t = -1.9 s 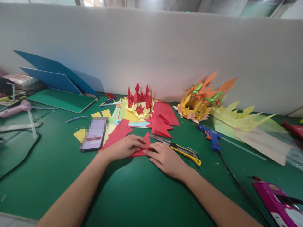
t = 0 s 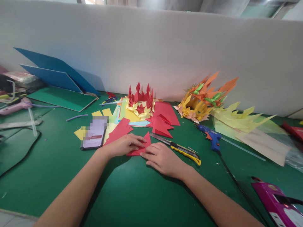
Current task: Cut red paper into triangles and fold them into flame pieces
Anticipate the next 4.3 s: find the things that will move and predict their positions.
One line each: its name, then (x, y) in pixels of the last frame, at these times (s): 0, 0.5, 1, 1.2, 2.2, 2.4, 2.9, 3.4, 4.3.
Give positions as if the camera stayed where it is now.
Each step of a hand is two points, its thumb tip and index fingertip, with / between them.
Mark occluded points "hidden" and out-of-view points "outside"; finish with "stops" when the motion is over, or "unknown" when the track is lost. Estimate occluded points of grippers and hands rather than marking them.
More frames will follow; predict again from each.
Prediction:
left hand: (136, 147)/(145, 150) (136, 147)/(145, 150) (138, 146)/(147, 146) (136, 148)/(146, 147) (141, 156)/(145, 149) (141, 156)/(145, 148) (139, 151)/(149, 154) stops
right hand: (146, 163)/(141, 157) (131, 167)/(125, 158) (141, 161)/(136, 154) (141, 161)/(137, 154) (172, 145)/(166, 140) (166, 148)/(161, 142) (158, 152)/(149, 150) (158, 154)/(148, 153) (155, 157)/(145, 154)

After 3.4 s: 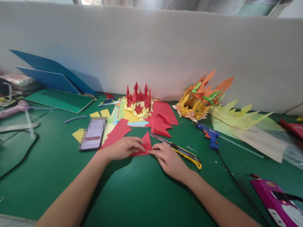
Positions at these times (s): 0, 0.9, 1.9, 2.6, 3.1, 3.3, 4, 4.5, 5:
yellow and black utility knife: (179, 151) (179, 151) (179, 151) (176, 149) (174, 148) (173, 154) (170, 154) (169, 155) (162, 157)
left hand: (138, 149)/(146, 154) (137, 149)/(147, 153) (138, 150)/(146, 153) (136, 150)/(143, 154) (135, 150)/(139, 154) (136, 149)/(142, 154) (135, 147)/(147, 151) stops
right hand: (157, 154)/(146, 153) (154, 157)/(144, 154) (152, 159)/(143, 156) (169, 146)/(163, 142) (170, 146)/(164, 141) (164, 152)/(156, 150) (163, 153)/(152, 153) (162, 155)/(153, 154) (155, 156)/(147, 157)

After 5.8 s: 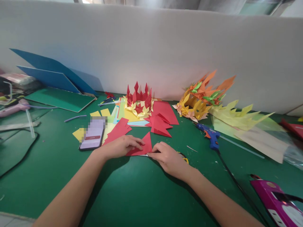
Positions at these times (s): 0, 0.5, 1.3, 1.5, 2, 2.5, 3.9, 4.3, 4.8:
folded red paper piece: (144, 146) (143, 148) (144, 147) (144, 147) (144, 147) (147, 144) (154, 141) (150, 149) (147, 152)
yellow and black utility knife: (160, 156) (159, 158) (154, 162) (162, 158) (178, 147) (188, 151) stops
left hand: (134, 146)/(144, 152) (132, 147)/(144, 152) (134, 148)/(144, 152) (134, 148)/(143, 152) (142, 155)/(146, 144) (142, 142)/(144, 143) (143, 131)/(143, 128) (148, 136)/(149, 135) (150, 144)/(147, 142)
right hand: (153, 155)/(146, 155) (153, 157)/(146, 157) (148, 161)/(141, 160) (160, 156)/(150, 156) (170, 143)/(165, 139) (154, 149)/(149, 148) (161, 143)/(157, 144) (154, 147)/(162, 155) (156, 146)/(155, 141)

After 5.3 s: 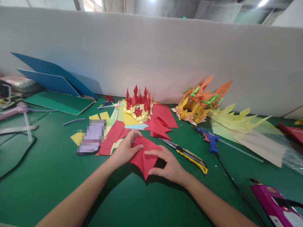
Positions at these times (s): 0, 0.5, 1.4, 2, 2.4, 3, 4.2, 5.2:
folded red paper piece: (144, 157) (149, 159) (150, 148) (155, 153) (153, 154) (151, 164) (148, 172) (138, 149)
left hand: (141, 145)/(141, 138) (146, 157)/(152, 151) (151, 144)/(142, 144) (155, 148)/(147, 150) (153, 148)/(144, 150) (151, 155)/(150, 156) (154, 147)/(150, 150) (133, 127)/(129, 132)
right hand: (147, 170)/(144, 156) (154, 158)/(150, 159) (155, 153)/(157, 140) (154, 150)/(151, 147) (153, 150)/(152, 151) (149, 159)/(151, 161) (146, 169)/(161, 168) (154, 153)/(158, 168)

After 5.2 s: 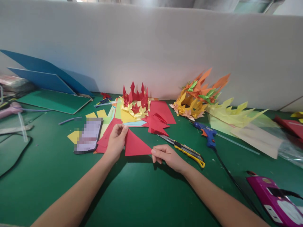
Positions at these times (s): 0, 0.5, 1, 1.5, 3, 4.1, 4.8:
folded red paper piece: (135, 146) (150, 157) (148, 147) (150, 142) (152, 149) (148, 156) (149, 161)
left hand: (130, 124)/(126, 130) (141, 132)/(138, 137) (142, 138)/(139, 132) (139, 143)/(141, 138) (147, 147)/(149, 149) (147, 150)/(148, 152) (148, 153)/(149, 157)
right hand: (151, 150)/(156, 163) (156, 142)/(151, 143) (159, 141)/(159, 139) (161, 140)/(157, 138) (153, 150)/(153, 147) (153, 149)/(151, 151) (154, 153)/(153, 156)

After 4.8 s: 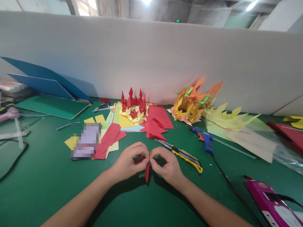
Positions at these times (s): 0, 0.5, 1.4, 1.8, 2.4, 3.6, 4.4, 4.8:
folded red paper piece: (147, 167) (148, 166) (145, 164) (145, 164) (142, 165) (146, 160) (142, 160) (141, 153)
left hand: (147, 159)/(147, 163) (146, 158)/(147, 158) (149, 155)/(145, 156) (147, 153)/(144, 156) (149, 157)/(147, 157) (150, 166)/(149, 158) (140, 158)/(142, 153) (140, 154)/(140, 148)
right hand: (152, 159)/(151, 162) (151, 155)/(150, 157) (148, 157)/(147, 155) (147, 156)/(150, 155) (144, 161)/(150, 159) (146, 162)/(154, 156) (150, 157)/(155, 155) (155, 149)/(154, 148)

